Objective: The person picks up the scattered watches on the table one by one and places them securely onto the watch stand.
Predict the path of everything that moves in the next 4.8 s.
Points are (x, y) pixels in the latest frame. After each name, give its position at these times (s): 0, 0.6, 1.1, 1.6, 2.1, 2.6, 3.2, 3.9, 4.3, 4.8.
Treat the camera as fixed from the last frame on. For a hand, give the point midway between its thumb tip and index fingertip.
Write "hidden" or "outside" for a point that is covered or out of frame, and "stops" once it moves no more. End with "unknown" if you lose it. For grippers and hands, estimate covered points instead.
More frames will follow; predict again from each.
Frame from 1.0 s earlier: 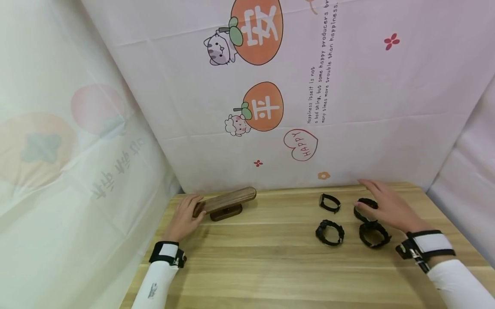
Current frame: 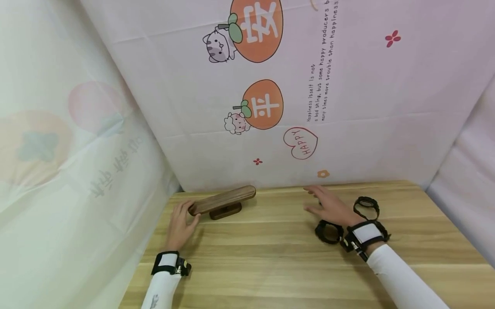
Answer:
wooden watch stand: (224, 200) (224, 200) (224, 200) (224, 200) (223, 199) (224, 200) (226, 201) (233, 202) (239, 202) (248, 201)
left hand: (202, 208) (200, 208) (198, 210) (197, 210) (198, 209) (199, 209) (201, 209) (208, 208) (214, 208) (223, 205)
right hand: (308, 198) (283, 194) (266, 196) (261, 193) (257, 192) (258, 191) (259, 194) (266, 195) (272, 196) (281, 196)

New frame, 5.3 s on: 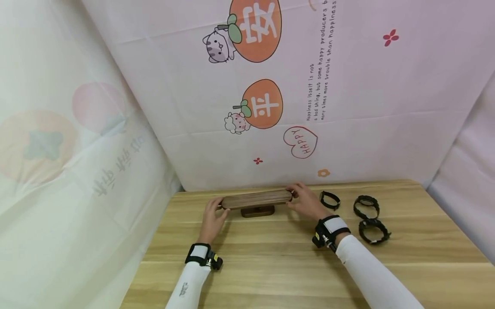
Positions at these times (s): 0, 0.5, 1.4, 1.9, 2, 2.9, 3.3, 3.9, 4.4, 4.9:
wooden watch stand: (257, 200) (264, 200) (273, 201) (274, 201) (275, 201) (276, 201) stops
left hand: (232, 203) (238, 202) (247, 203) (248, 203) stops
right hand: (291, 196) (298, 197) (308, 199) (309, 199) (309, 199) (327, 195) stops

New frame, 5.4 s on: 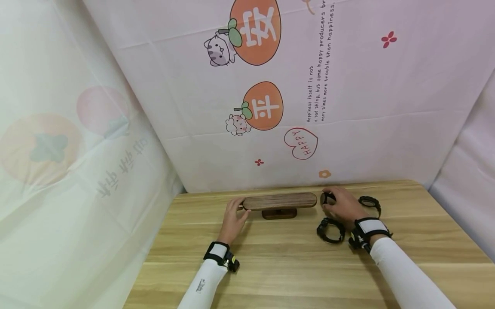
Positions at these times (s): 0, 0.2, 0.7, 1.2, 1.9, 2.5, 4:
slim black watch: (328, 198) (327, 198) (327, 198) (326, 198) (324, 198) (321, 198) (314, 200)
right hand: (328, 198) (328, 196) (328, 198) (328, 197) (326, 196) (325, 197) (317, 198)

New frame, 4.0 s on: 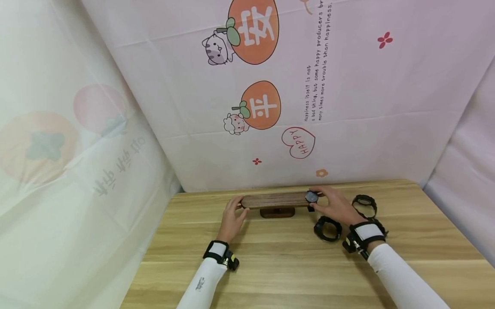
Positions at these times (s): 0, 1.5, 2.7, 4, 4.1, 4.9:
slim black watch: (312, 198) (307, 198) (302, 199) (296, 199) (296, 199) (291, 199)
right hand: (314, 197) (309, 198) (304, 198) (300, 198) (299, 198) (294, 198)

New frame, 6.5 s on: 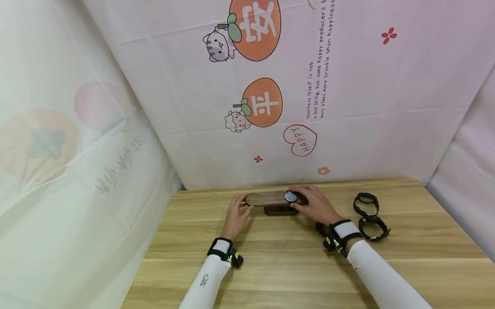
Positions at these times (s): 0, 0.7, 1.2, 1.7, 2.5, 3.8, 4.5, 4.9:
right hand: (295, 197) (311, 197) (317, 205) (317, 213) (320, 220) stops

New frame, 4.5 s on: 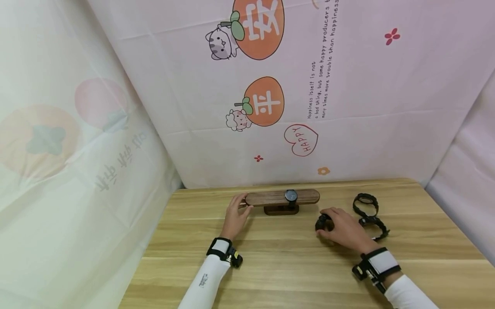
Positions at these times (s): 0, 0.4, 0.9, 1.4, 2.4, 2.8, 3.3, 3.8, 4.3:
chunky black watch: (324, 223) (324, 221) (328, 216) (331, 215) (332, 212) (332, 210) (331, 206) (329, 203) (328, 200)
right hand: (323, 222) (324, 220) (329, 215) (332, 213) (333, 212) (333, 210) (333, 205) (330, 202) (329, 199)

